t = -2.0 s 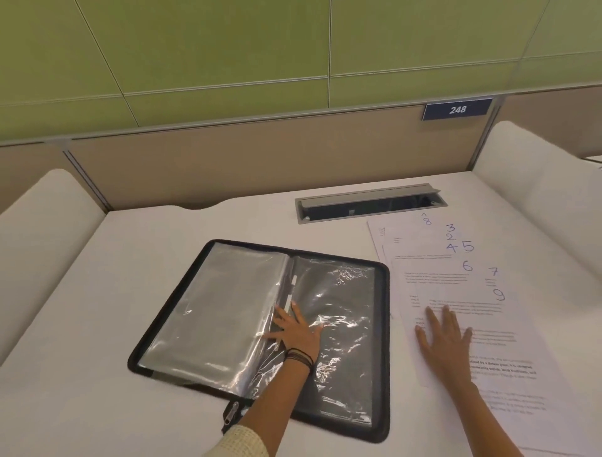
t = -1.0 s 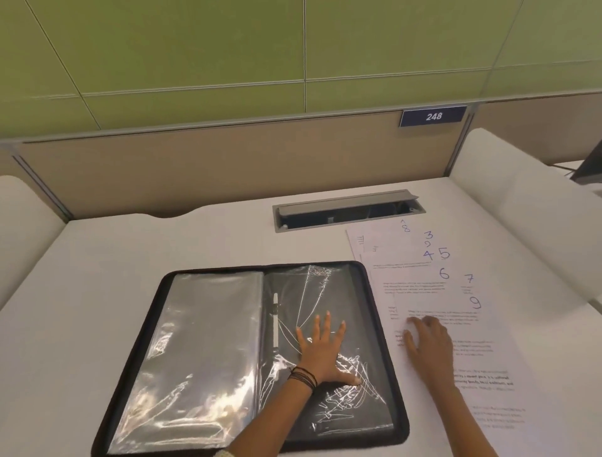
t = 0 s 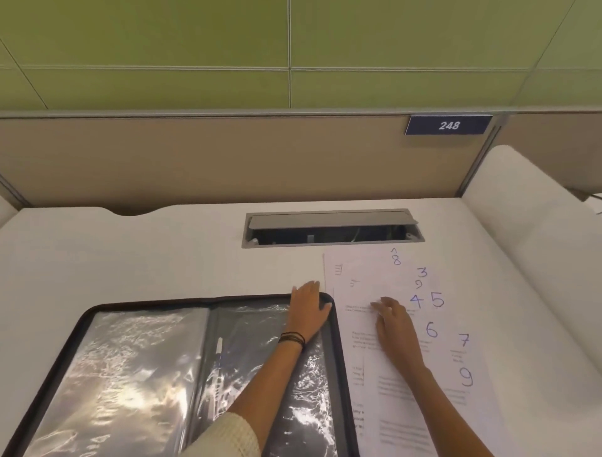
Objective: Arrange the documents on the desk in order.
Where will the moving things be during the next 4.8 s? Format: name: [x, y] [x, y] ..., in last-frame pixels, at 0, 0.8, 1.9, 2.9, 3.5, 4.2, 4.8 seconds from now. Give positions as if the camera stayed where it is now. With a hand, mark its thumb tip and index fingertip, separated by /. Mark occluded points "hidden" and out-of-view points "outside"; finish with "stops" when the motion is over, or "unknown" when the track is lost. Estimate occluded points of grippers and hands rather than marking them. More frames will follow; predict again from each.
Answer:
printed sheet numbered 1: [357, 257] [357, 257] [369, 258] [402, 250] [378, 233] [292, 288] [258, 290]
left hand: [329, 300]/[317, 280] [336, 276]/[322, 272] [342, 271]/[340, 264] [361, 241]/[365, 229] [341, 208]/[350, 200] [222, 254]/[226, 259] [111, 306]/[77, 277]
right hand: [379, 320]/[374, 307] [376, 315]/[372, 309] [373, 315]/[371, 309] [376, 327]/[373, 309] [404, 289]/[415, 273] [363, 303]/[363, 309] [322, 306]/[317, 314]

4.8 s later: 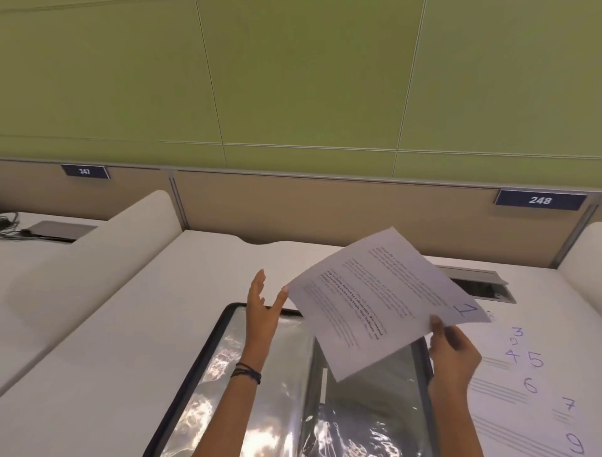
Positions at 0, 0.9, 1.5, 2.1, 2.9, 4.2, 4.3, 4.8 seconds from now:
printed sheet numbered 1: [378, 300] [299, 305] [194, 303] [180, 284] [178, 271] stops
left hand: [288, 288]/[268, 268] [230, 332]/[233, 326] [153, 341]/[157, 338] [152, 309]/[148, 312] [153, 312]/[151, 306] [328, 350]/[331, 335] [341, 357]/[346, 341] [382, 369]/[389, 356]
right hand: [434, 315]/[429, 320] [339, 316]/[329, 319] [265, 356]/[261, 351] [266, 354]/[263, 349] [261, 348]/[258, 343] [409, 405]/[402, 377] [422, 406]/[416, 380] [461, 411]/[454, 387]

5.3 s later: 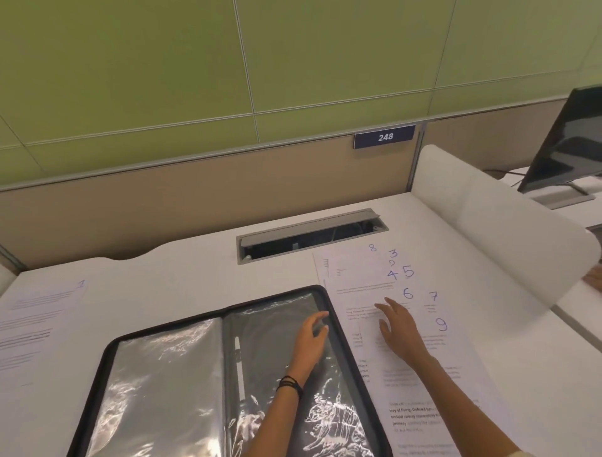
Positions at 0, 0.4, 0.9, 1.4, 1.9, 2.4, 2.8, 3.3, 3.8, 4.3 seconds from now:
printed sheet numbered 2: [365, 268] [365, 268] [365, 268] [365, 268] [368, 262] [376, 242] [345, 227] [286, 248] [226, 294] [217, 277]
left hand: [325, 326]/[330, 313] [333, 313]/[335, 302] [337, 281]/[332, 269] [340, 273]/[339, 264] [343, 260]/[341, 255] [351, 238]/[348, 227] [329, 200]/[332, 192] [265, 210]/[246, 208] [152, 252]/[136, 248] [96, 336]/[82, 320]
right hand: [381, 322]/[376, 306] [376, 304]/[373, 294] [376, 303]/[371, 296] [377, 306]/[371, 295] [379, 309]/[373, 300] [385, 309]/[379, 300] [380, 297]/[375, 283] [335, 271]/[350, 254] [273, 291]/[270, 288] [255, 290]/[252, 294]

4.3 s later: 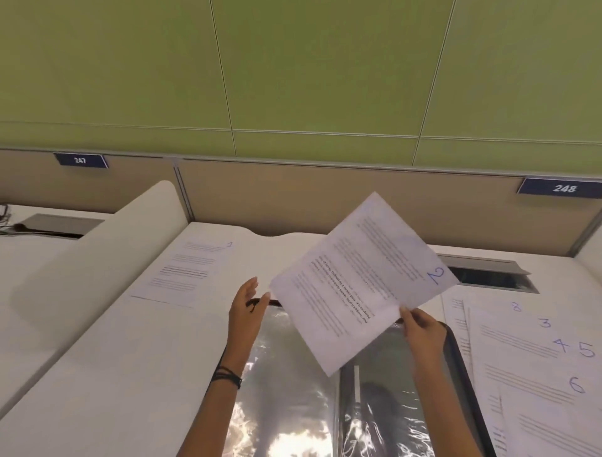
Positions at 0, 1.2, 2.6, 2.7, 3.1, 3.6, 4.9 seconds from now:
printed sheet numbered 1: [185, 269] [185, 269] [185, 269] [185, 269] [204, 248] [193, 256] [179, 285]
printed sheet numbered 2: [359, 280] [241, 299] [169, 286] [169, 286] [169, 288] [151, 303] [131, 334]
left hand: [269, 294]/[259, 278] [205, 335]/[194, 320] [157, 309]/[126, 305] [185, 297]/[170, 282] [220, 287]/[216, 273] [203, 291]/[200, 295] [169, 343]/[165, 322]
right hand: [401, 306]/[397, 309] [309, 345]/[305, 340] [290, 346]/[288, 345] [291, 347]/[289, 346] [292, 352]/[288, 345] stops

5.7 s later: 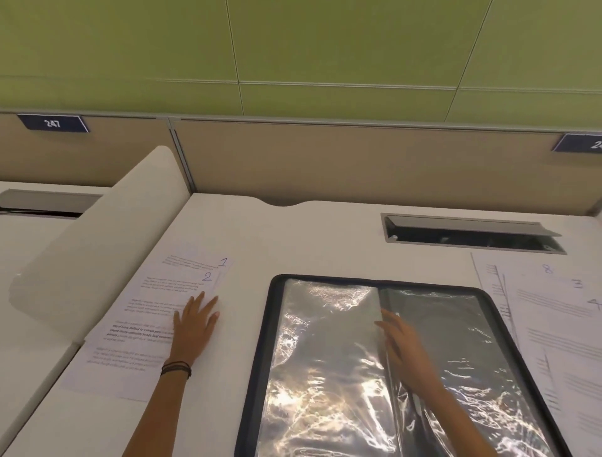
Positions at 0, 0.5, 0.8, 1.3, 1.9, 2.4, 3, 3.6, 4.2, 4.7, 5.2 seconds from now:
printed sheet numbered 3: [560, 283] [560, 283] [560, 283] [560, 283] [560, 283] [560, 283] [560, 283] [562, 281] [562, 280] [579, 268] [566, 237]
left hand: [219, 311]/[213, 298] [323, 288]/[318, 273] [379, 303]/[379, 284] [471, 316]/[469, 296] [536, 330]/[527, 305] [538, 304]/[514, 286] [519, 281]/[526, 287] [526, 276]/[533, 292] [524, 276]/[533, 289] [577, 239]/[579, 250] [577, 202]/[586, 206]
right hand: [387, 342]/[376, 326] [441, 361]/[432, 341] [485, 370]/[483, 339] [562, 383]/[563, 354] [586, 370]/[577, 345] [586, 364]/[564, 348] [587, 364]/[565, 346] [588, 365]/[564, 346] [591, 364]/[568, 347] [601, 369]/[582, 353] [598, 362]/[587, 345]

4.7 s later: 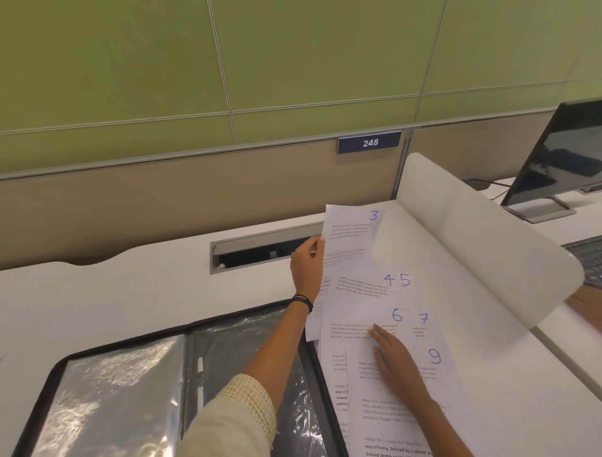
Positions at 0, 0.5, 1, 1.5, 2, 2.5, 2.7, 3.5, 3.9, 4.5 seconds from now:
printed sheet numbered 3: [345, 259] [293, 244] [209, 311] [160, 345] [128, 338] outside outside outside outside outside
left hand: [322, 238]/[329, 246] [263, 217]/[275, 219] [146, 272]/[165, 277] [17, 335]/[22, 315] [32, 434]/[31, 414] outside outside outside outside [61, 431]/[53, 409]
right hand: [374, 347]/[369, 332] [372, 340]/[366, 326] [270, 326]/[269, 310] [199, 350]/[195, 354] [173, 352]/[168, 359] [107, 400]/[95, 409] [111, 427]/[104, 421] [134, 430]/[120, 429] [181, 411]/[165, 407] [261, 394]/[256, 377]

